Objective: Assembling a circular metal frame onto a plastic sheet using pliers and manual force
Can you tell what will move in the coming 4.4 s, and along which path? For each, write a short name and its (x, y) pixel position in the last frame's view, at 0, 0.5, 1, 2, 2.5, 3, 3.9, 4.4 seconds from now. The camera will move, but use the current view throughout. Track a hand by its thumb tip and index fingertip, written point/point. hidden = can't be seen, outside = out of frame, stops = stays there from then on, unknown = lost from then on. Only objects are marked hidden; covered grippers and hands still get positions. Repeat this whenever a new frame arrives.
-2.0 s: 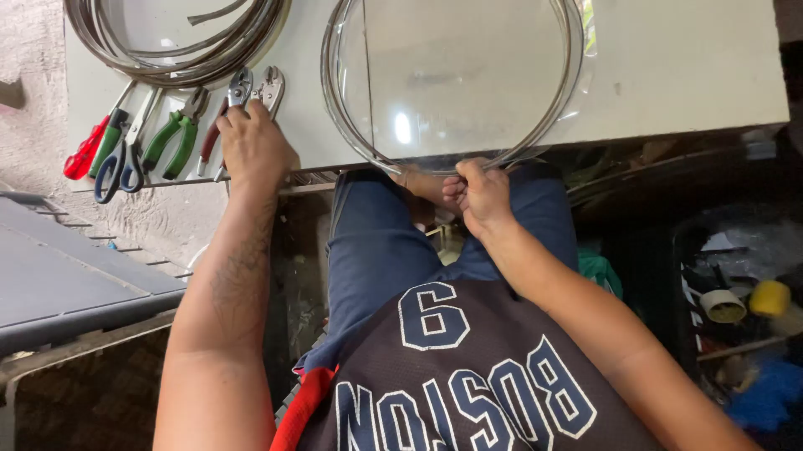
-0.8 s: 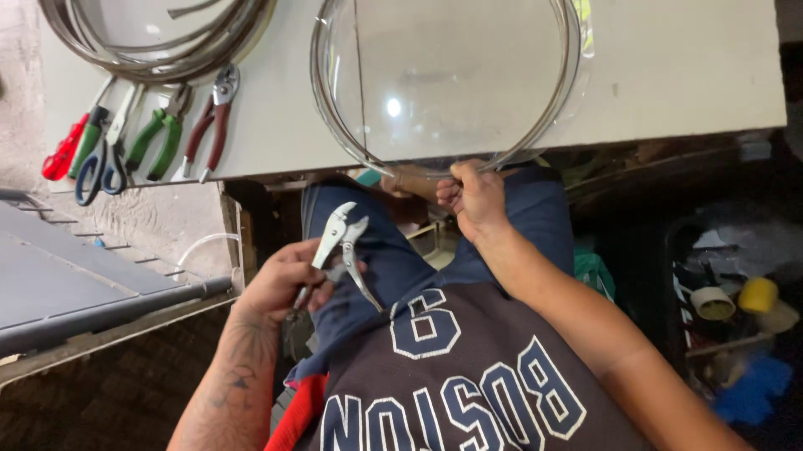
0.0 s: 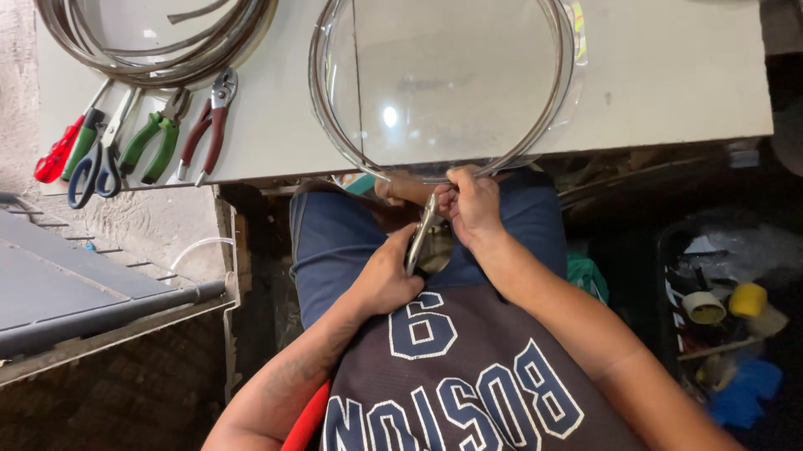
silver locking pliers: (422, 233) (419, 226) (420, 221) (421, 219) (428, 219) stops
left hand: (420, 280)/(423, 220) (423, 265)/(422, 206) (422, 262)/(423, 209) (434, 264)/(426, 214) (441, 261)/(436, 213) (441, 262)/(436, 218) (438, 258)/(434, 222) (442, 249)/(435, 223)
right hand: (448, 171)/(449, 177) (448, 172)/(449, 179) (447, 171)/(449, 178) (445, 172)/(438, 191) (443, 171)/(435, 191) (441, 171)/(435, 191) (462, 191)/(458, 210) (441, 237)/(438, 229)

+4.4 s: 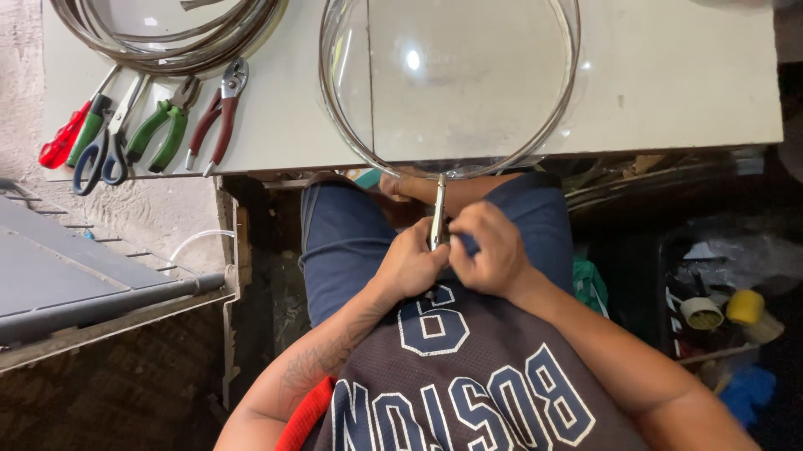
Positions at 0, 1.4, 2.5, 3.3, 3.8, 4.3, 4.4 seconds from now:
dark red-handled slip-joint pliers: (222, 109) (237, 116) (368, 246) (399, 228) (410, 222) stops
left hand: (451, 248)/(444, 222) (241, 134)/(227, 132) (385, 280)/(380, 263) (406, 261)/(410, 251) (420, 239)/(418, 228) (419, 234)/(416, 231) (419, 231)/(418, 228)
right hand: (452, 237)/(449, 228) (418, 275)/(416, 278) stops

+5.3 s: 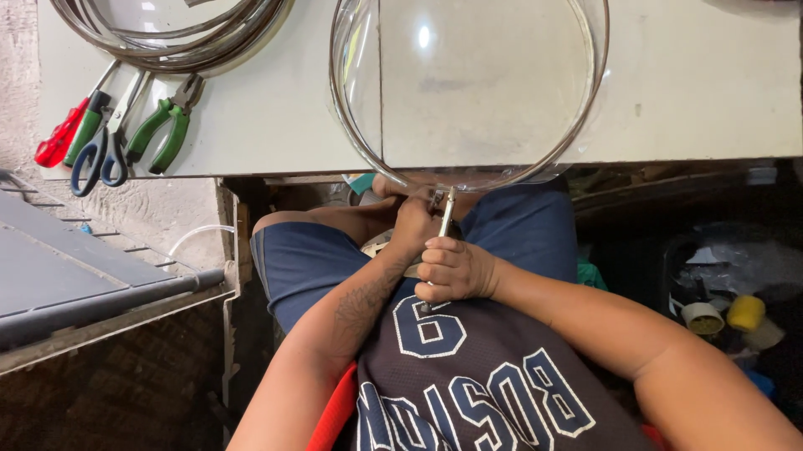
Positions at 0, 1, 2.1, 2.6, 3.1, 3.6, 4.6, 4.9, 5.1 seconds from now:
dark red-handled slip-joint pliers: (434, 203) (433, 207) (411, 219) (418, 216) (420, 213) (422, 213) (333, 192) (279, 122) (277, 116)
left hand: (443, 214)/(438, 209) (437, 221)/(432, 222) (416, 242)/(412, 246) (420, 240)/(413, 244) (424, 237)/(416, 244) (423, 237)/(413, 245) (329, 243)/(334, 203) (297, 158)/(268, 131) (326, 184)/(316, 165)

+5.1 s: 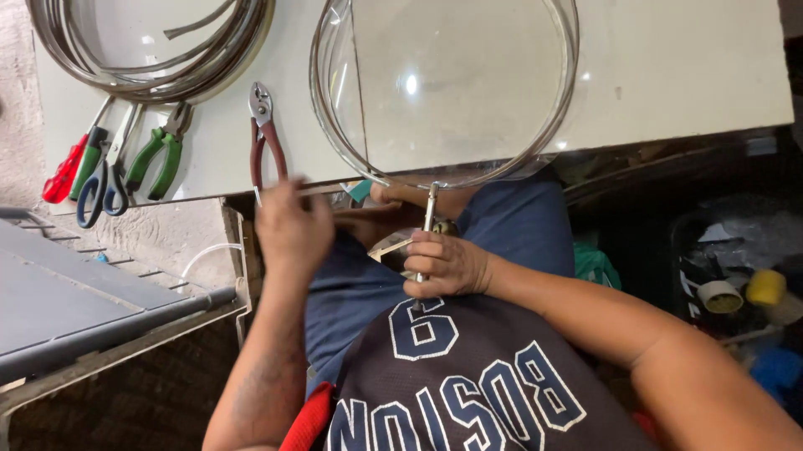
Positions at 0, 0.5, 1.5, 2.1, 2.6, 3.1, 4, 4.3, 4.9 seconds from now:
dark red-handled slip-joint pliers: (265, 133) (265, 133) (265, 133) (265, 133) (265, 133) (265, 133) (265, 133) (264, 134) (388, 233)
left hand: (316, 197)/(305, 181) (439, 295)/(437, 264) (431, 285)/(429, 273) (441, 289)/(440, 272) (448, 289)/(442, 266) (443, 286)/(440, 265) (357, 191)/(341, 204) (293, 165)/(248, 147) (399, 252)/(400, 247)
right hand: (409, 282)/(404, 285) (418, 273)/(403, 274) (447, 178)/(443, 198) (445, 176)/(439, 197) (444, 176)/(439, 199) (442, 178)/(438, 199) (426, 302)/(406, 301) (428, 298)/(414, 299) (418, 307)/(413, 300)

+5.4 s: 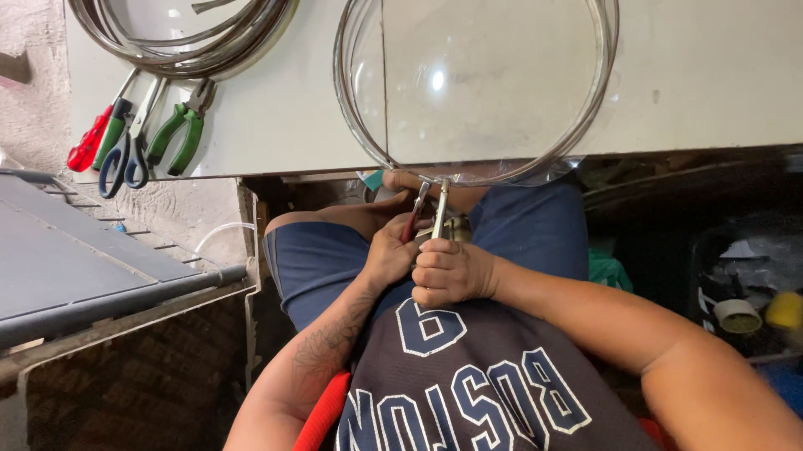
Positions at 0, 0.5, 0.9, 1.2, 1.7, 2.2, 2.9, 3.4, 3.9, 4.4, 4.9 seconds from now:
dark red-handled slip-joint pliers: (413, 218) (423, 213) (429, 201) (431, 200) (428, 206) (405, 213) (400, 213) (376, 227) (388, 218) (393, 209) (396, 210)
left hand: (419, 241)/(432, 220) (427, 234)/(433, 220) (431, 215)/(428, 207) (436, 215)/(434, 211) (432, 223)/(433, 218) (411, 239)/(410, 238) (398, 242)/(396, 245) (377, 261)/(375, 263) (392, 249)/(385, 257) (392, 240)/(384, 253) (396, 236)/(396, 241)

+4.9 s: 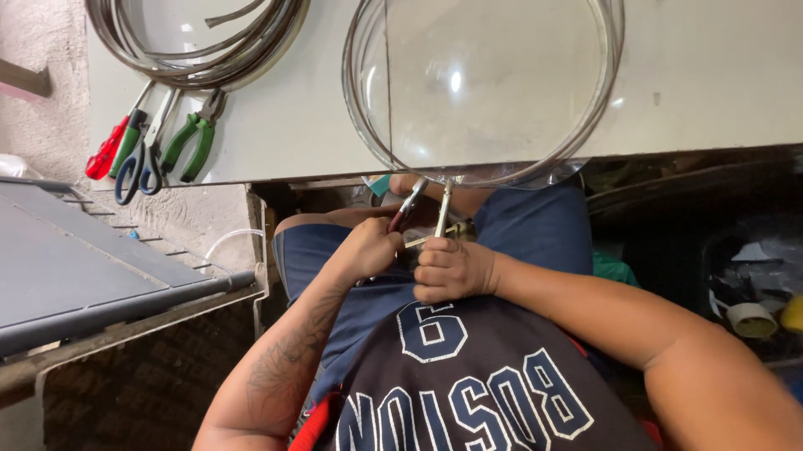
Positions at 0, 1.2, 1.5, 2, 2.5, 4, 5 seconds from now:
left hand: (401, 241)/(401, 246) (394, 260)/(392, 263) (392, 249)/(392, 255) (395, 257)/(393, 261) (396, 241)/(401, 248) stops

